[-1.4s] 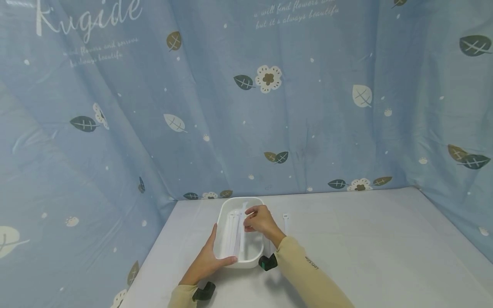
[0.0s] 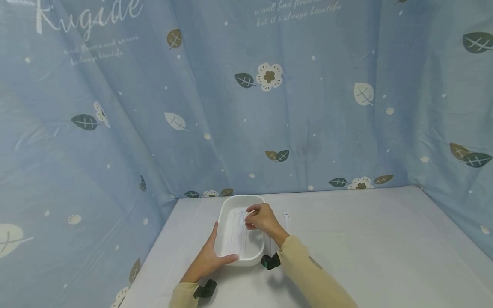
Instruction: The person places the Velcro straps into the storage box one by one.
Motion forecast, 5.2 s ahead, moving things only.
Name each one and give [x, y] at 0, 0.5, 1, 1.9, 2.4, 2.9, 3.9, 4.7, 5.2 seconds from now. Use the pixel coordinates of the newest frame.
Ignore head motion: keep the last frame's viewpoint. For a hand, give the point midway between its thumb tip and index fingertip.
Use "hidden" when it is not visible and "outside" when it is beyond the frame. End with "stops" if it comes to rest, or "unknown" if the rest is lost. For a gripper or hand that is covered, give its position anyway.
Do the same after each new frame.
right hand: [244, 218] [256, 209] [273, 206] [289, 219] [289, 227] [287, 231] stops

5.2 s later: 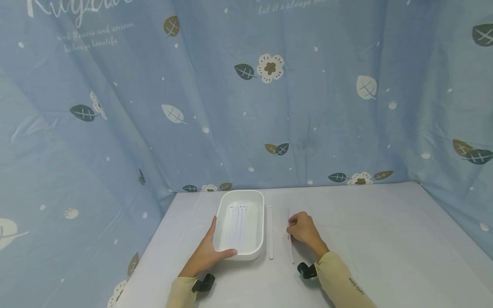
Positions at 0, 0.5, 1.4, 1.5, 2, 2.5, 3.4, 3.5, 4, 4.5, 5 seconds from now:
white Velcro strap: [290, 236] [289, 235] [282, 225] [281, 223] [275, 215] [267, 211] [254, 215] [253, 215] [249, 217] [246, 220] [245, 221]
right hand: [289, 228] [288, 225] [282, 214] [281, 213] [275, 207] [267, 204] [254, 207] [252, 208] [248, 210] [246, 212] [246, 213]

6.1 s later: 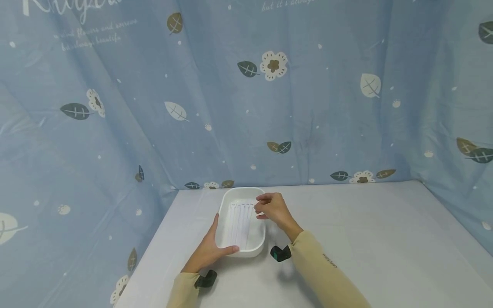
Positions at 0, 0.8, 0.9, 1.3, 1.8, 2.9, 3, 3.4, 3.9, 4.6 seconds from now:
right hand: [254, 205] [275, 204] [277, 206] [281, 211] [282, 220] [273, 224] stops

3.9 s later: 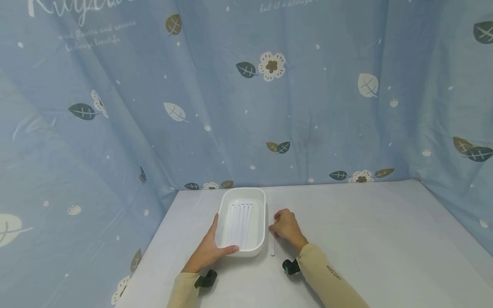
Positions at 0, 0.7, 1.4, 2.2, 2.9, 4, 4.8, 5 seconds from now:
white Velcro strap: [272, 230] [272, 230] [273, 230] [275, 231] [274, 229] [275, 215] [267, 208] [264, 208]
right hand: [271, 225] [273, 224] [269, 226] [274, 224] [274, 221] [275, 210] [267, 204] [265, 204]

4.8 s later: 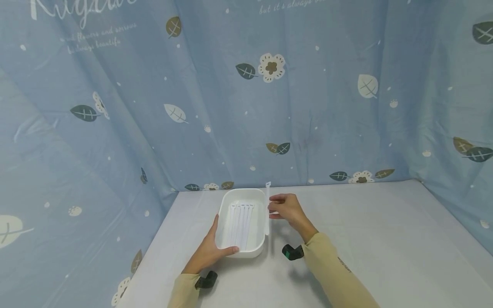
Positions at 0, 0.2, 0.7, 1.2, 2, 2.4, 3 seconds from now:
white Velcro strap: [267, 209] [264, 209] [260, 212] [257, 214] [254, 217] [253, 218] [250, 226]
right hand: [267, 204] [265, 205] [260, 207] [256, 209] stops

